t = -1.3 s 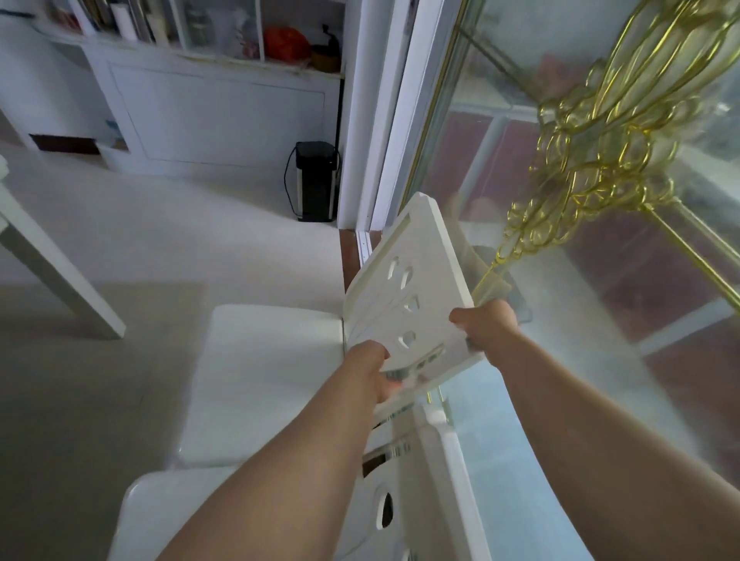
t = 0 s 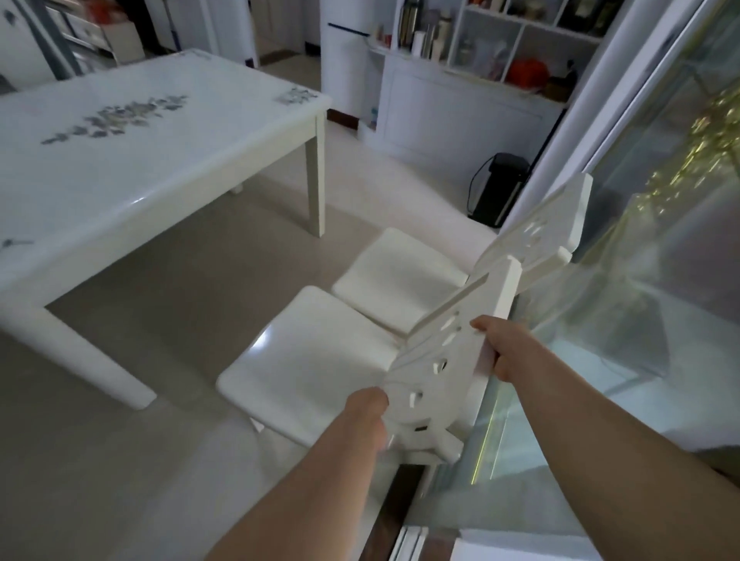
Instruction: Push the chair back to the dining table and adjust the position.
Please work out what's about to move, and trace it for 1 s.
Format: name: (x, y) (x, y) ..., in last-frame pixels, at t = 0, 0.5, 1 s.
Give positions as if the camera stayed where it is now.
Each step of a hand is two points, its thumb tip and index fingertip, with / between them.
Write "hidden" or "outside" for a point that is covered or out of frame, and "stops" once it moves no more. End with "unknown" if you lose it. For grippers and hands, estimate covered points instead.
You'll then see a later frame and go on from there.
right hand: (461, 323)/(466, 331) (463, 339)/(464, 335) (457, 340)/(462, 330)

